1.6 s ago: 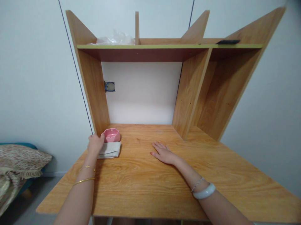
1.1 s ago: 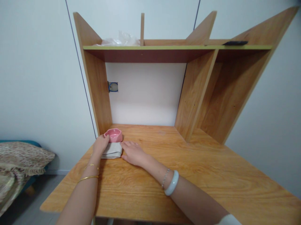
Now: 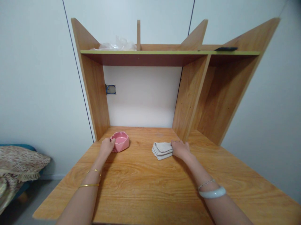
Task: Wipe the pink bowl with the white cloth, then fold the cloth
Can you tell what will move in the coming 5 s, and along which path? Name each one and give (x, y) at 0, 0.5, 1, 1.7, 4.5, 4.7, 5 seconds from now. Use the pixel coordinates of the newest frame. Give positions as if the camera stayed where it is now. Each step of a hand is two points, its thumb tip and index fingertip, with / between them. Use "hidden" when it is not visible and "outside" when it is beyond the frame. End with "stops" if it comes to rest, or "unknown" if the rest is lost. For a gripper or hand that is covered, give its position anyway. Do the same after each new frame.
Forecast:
pink bowl: (120, 141) (137, 147) (140, 147) (144, 145) (146, 144) (146, 145) (145, 148)
white cloth: (162, 150) (160, 151) (162, 147) (151, 147) (155, 152) stops
left hand: (114, 140)/(116, 145) (130, 145)/(134, 149) (133, 145)/(136, 147) (139, 147)/(141, 141) (148, 153)/(142, 139) (146, 150)/(141, 137) (144, 154)/(142, 138)
right hand: (175, 148)/(172, 147) (163, 150)/(162, 148) (164, 134)/(161, 132) (149, 148)/(154, 137) (151, 147)/(158, 135) (151, 147)/(160, 133) (151, 147)/(158, 131)

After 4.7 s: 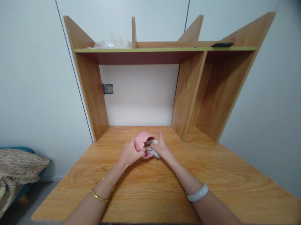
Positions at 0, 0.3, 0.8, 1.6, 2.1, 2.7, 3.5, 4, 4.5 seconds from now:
pink bowl: (144, 143) (143, 147) (146, 138) (145, 139) (145, 143) (146, 136) (145, 139) (146, 141) (145, 145)
right hand: (149, 145)/(159, 131) (149, 146)/(156, 129) (154, 141)/(159, 129) unknown

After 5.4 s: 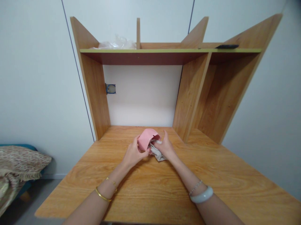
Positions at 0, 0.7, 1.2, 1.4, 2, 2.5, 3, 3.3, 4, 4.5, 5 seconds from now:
pink bowl: (148, 139) (146, 144) (146, 137) (147, 140) (141, 142) (138, 136) (141, 135) (147, 137) (173, 136) (174, 140) (175, 139)
white cloth: (158, 153) (155, 154) (156, 153) (157, 153) (154, 144) (157, 149) (146, 159) stops
left hand: (150, 151)/(143, 136) (145, 148)/(140, 135) (149, 149)/(140, 133) (149, 151)/(142, 134) (140, 143)/(137, 138) (133, 135)/(135, 139) (138, 136)/(135, 134) (145, 142)/(137, 132) (141, 143)/(141, 144) (141, 145)/(141, 149) (144, 152)/(145, 155)
right hand: (152, 142)/(164, 129) (154, 145)/(158, 131) unknown

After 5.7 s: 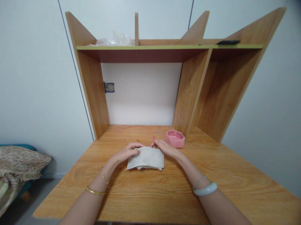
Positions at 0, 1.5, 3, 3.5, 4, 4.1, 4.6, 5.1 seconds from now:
white cloth: (146, 158) (149, 153) (148, 153) (158, 153) (150, 155) (148, 154) (144, 154) (142, 153)
left hand: (138, 154)/(146, 151) (132, 148)/(135, 146) (133, 142)/(132, 140) (144, 159)/(151, 157) (133, 147)/(134, 152) (133, 149)/(133, 155) (124, 141)/(126, 146) (124, 143)/(126, 148)
right hand: (154, 138)/(151, 151) (167, 148)/(164, 142) (170, 150)/(169, 145) (173, 144)/(174, 143) (158, 137)/(158, 132) (149, 137)/(149, 132) (132, 144)/(133, 138) (152, 142)/(149, 140)

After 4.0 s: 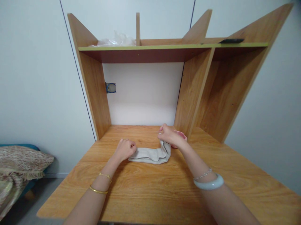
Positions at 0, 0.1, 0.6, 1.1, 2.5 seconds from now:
white cloth: (152, 155) (150, 155) (146, 154) (143, 154) hidden
left hand: (134, 147)/(135, 153) (135, 149)/(135, 155) (126, 141)/(128, 147) (126, 143)/(127, 149) (134, 148)/(137, 148)
right hand: (159, 137)/(159, 132) (150, 138)/(151, 132) (133, 144)/(135, 139) (153, 142)/(151, 140) unknown

